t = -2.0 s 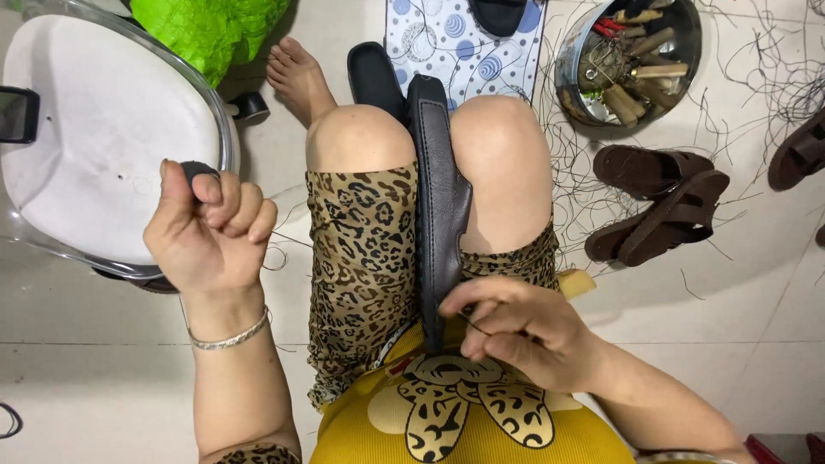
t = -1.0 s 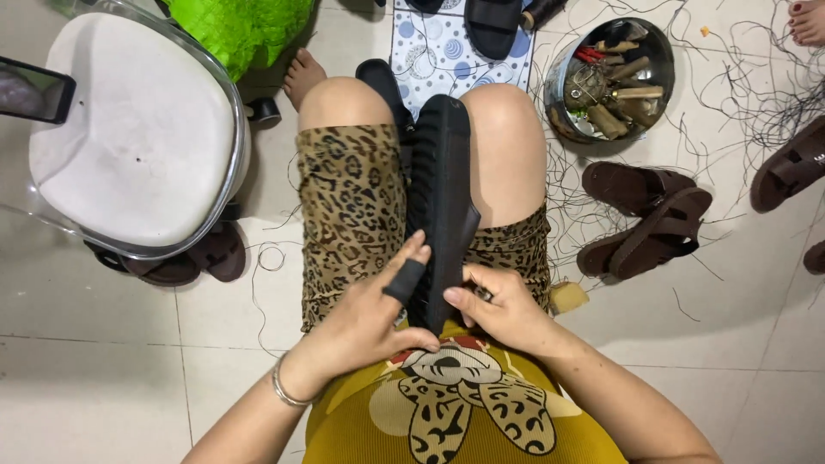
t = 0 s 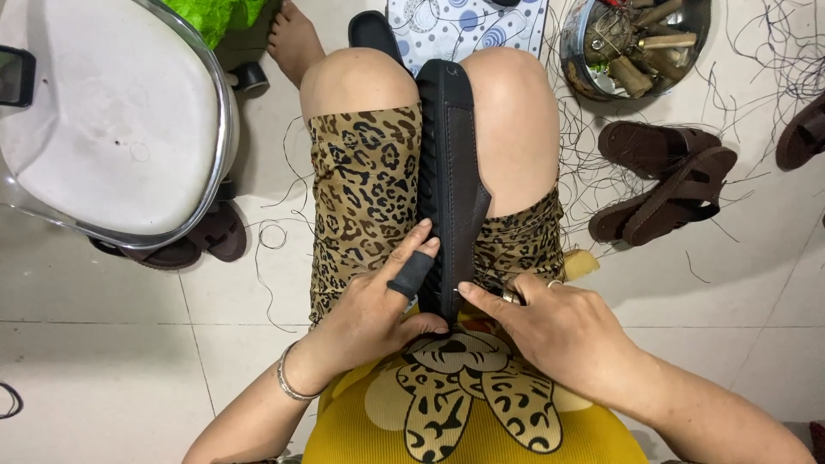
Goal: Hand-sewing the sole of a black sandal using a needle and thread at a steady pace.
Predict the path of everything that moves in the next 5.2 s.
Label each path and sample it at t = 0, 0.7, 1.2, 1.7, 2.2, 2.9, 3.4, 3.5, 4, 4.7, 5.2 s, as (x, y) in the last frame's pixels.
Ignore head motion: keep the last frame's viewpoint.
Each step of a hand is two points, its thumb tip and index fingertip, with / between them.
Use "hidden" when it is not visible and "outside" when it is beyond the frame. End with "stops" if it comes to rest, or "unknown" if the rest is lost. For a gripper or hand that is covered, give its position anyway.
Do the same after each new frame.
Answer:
sewing awl needle: (500, 295) (470, 296) (519, 299) (574, 297) (514, 317) (610, 257) (517, 273) (535, 273) (490, 291) (460, 286) (568, 295)
black sewing thread: hidden (418, 304) (477, 294) (501, 290) (484, 296) (531, 267) (515, 182) (522, 169) (478, 220) (419, 287) (501, 288)
left hand: (440, 329)/(434, 239) (402, 318)/(411, 306) (401, 271)/(397, 245) (413, 285)/(412, 258) (406, 285)/(405, 261) (378, 281)/(418, 267) (254, 112)/(290, 126) (250, 127)/(276, 148) (430, 320)/(425, 216) (429, 317)/(413, 255) (418, 296)/(424, 273)
right hand: (510, 310)/(470, 287) (473, 301)/(477, 266) (522, 312)/(506, 298) (528, 314)/(525, 317) (503, 324)/(494, 330) (595, 246)/(594, 215) (500, 279)/(506, 299) (525, 253)/(528, 259) (511, 309)/(480, 285) (469, 288)/(461, 269) (565, 311)/(532, 264)

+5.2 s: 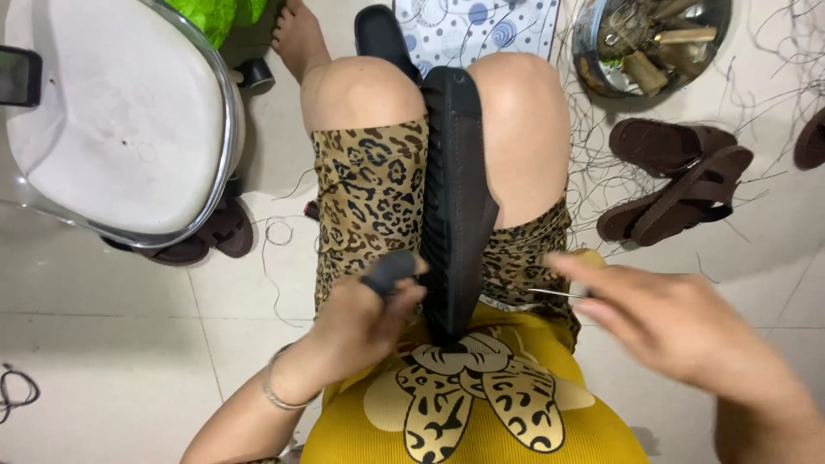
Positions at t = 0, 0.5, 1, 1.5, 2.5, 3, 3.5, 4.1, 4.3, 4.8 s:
sewing awl needle: (575, 296) (557, 301) (503, 293) outside (625, 222) (476, 280) (477, 273) (466, 277) (490, 284) (557, 289)
black sewing thread: (505, 289) (501, 290) (482, 288) (625, 229) (536, 251) hidden hidden (415, 274) (454, 279) (506, 290)
left hand: (421, 296)/(426, 274) (401, 266)/(399, 250) (428, 285)/(431, 273) (404, 326)/(370, 341) (244, 161)/(223, 150) (428, 313)/(423, 208) (439, 304)/(426, 202) (407, 285)/(414, 270) (422, 299)/(424, 287) (462, 351)/(450, 351)
right hand: (571, 312)/(538, 264) (526, 337)/(515, 312) (503, 288)/(493, 276) (804, 140)/(812, 141) (593, 227)/(602, 176) (504, 296)/(468, 275) (485, 284)/(474, 263) (465, 286)/(463, 256) (519, 282)/(501, 249) (534, 297)/(529, 290)

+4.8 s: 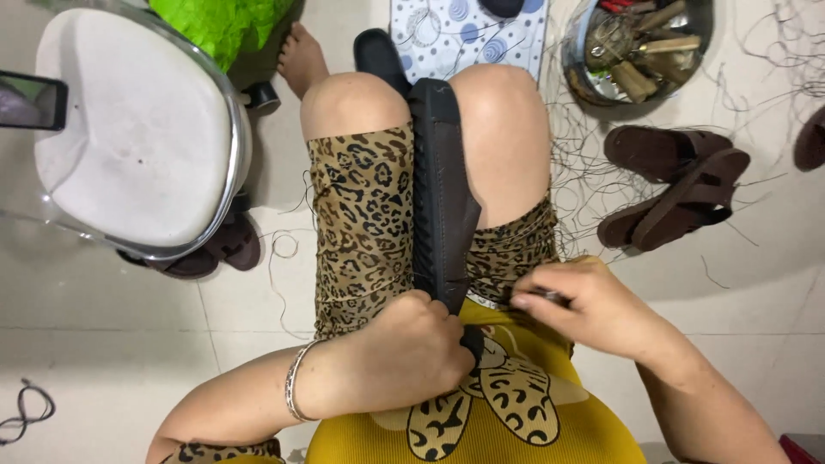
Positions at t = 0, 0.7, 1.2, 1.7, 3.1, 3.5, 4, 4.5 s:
sewing awl needle: (547, 295) (509, 279) (493, 288) (774, 186) (472, 283) (478, 278) (450, 277) (543, 286)
black sewing thread: (495, 296) (468, 279) (452, 301) (585, 253) hidden hidden hidden hidden
left hand: (452, 357)/(440, 357) (464, 379)/(429, 376) (443, 360)/(442, 354) (383, 317)/(350, 338) (430, 317)/(422, 210) (439, 308)/(419, 210) (351, 317)/(363, 307) (344, 269)/(342, 263)
right hand: (524, 304)/(519, 297) (481, 291)/(458, 287) (463, 303)/(443, 299) (743, 174)/(747, 167) (497, 295)/(464, 275) (505, 296)/(463, 266) (458, 284)/(456, 259) (544, 295)/(514, 251)

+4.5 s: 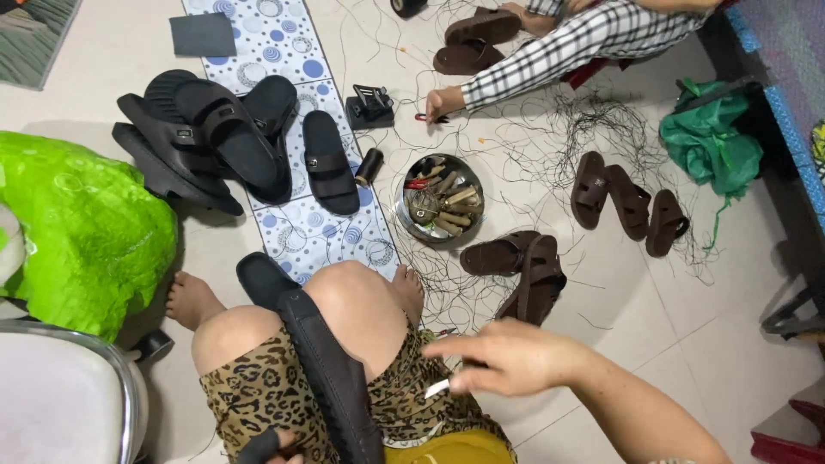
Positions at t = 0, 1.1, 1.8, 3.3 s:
sewing awl needle: (446, 384) (450, 361) (422, 406) (369, 398)
black sewing thread: hidden (404, 386) (375, 407) (398, 345)
left hand: (296, 449)/(293, 443) (330, 426)/(332, 408) (205, 331)/(235, 319) (343, 430)/(313, 380)
right hand: (444, 391)/(418, 363) (443, 333)/(434, 337) (411, 420)/(410, 431) (369, 402)/(360, 384)

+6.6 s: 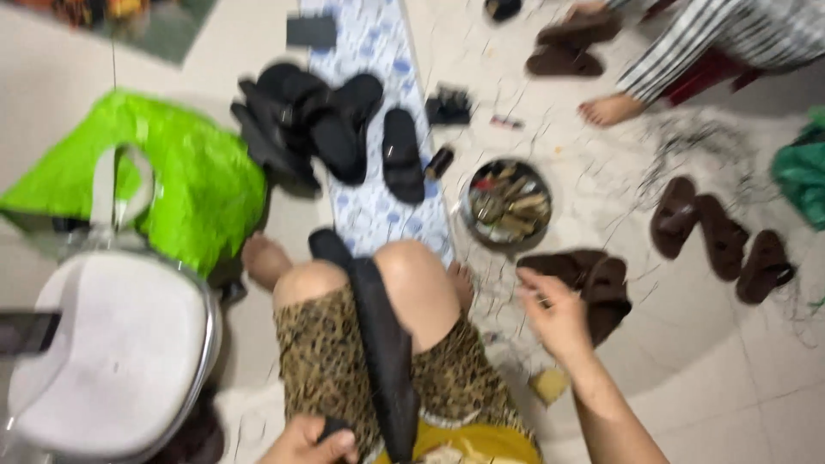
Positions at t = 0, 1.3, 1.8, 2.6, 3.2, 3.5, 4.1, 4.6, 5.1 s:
black sandal with dark brown strap: (387, 354) (387, 354) (392, 335) (381, 334) (381, 334) (381, 334) (381, 334) (381, 334) (389, 348)
sewing awl needle: (541, 298) (423, 378) (427, 374) (410, 374) (404, 374) (405, 373) (408, 374) (464, 367) (436, 366)
black sewing thread: hidden (432, 315) (432, 315) (341, 380) (368, 388) (306, 374) (365, 378) (411, 378) (428, 360)
left hand: (346, 440)/(346, 460) (368, 406)/(353, 328) (390, 413)/(369, 333) (337, 394)/(341, 398) (358, 398)/(367, 382) (265, 383)/(261, 362) (362, 385)/(365, 369) (392, 408)/(362, 346) (405, 402)/(367, 344)
right hand: (523, 295)/(521, 274) (453, 387)/(412, 368) (458, 389)/(412, 372) (416, 377)/(403, 354) (408, 379)/(397, 356) (412, 376)/(401, 351) (415, 382)/(403, 355) (455, 384)/(440, 377) (430, 363)/(430, 354)

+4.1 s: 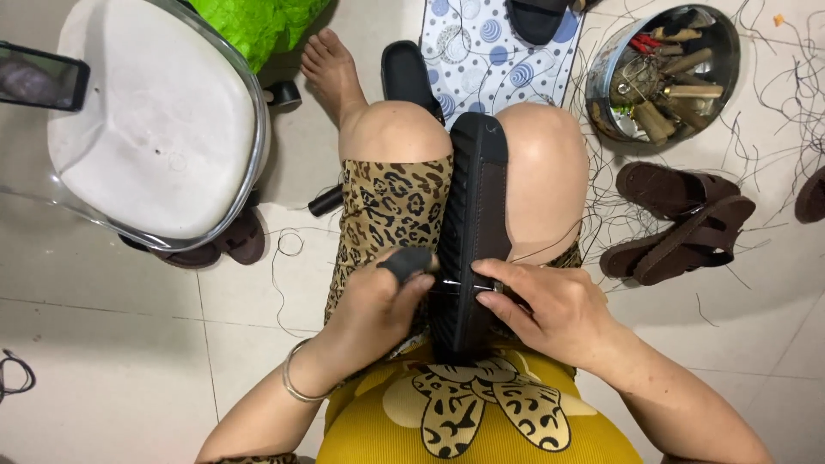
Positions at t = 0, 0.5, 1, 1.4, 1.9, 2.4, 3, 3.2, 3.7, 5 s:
black sandal with dark brown strap: (472, 235) (472, 235) (466, 246) (468, 248) (475, 269) (461, 260) (461, 260) (461, 260) (465, 261) (470, 265)
sewing awl needle: (485, 285) (556, 299) (511, 278) (726, 220) (584, 295) (553, 394) (625, 273) (586, 314) (493, 317) (617, 324)
black sewing thread: (438, 280) (488, 291) (503, 268) (580, 238) (525, 278) (496, 356) (537, 273) (531, 269) (531, 269) (534, 275)
left hand: (428, 282)/(436, 266) (460, 319)/(439, 239) (473, 313)/(437, 229) (498, 331)/(431, 239) (478, 377)/(449, 275) (428, 293)/(447, 279) (293, 161)/(303, 185) (319, 226)/(315, 194) (437, 351)/(441, 233) (409, 303)/(398, 315)
right hand: (489, 294)/(486, 263) (538, 314)/(520, 298) (504, 272)/(509, 263) (715, 197)/(714, 200) (547, 294)/(561, 238) (522, 398)/(526, 403) (588, 263)/(603, 221) (553, 319)/(544, 282) (524, 338)/(483, 312) (624, 339)/(606, 290)

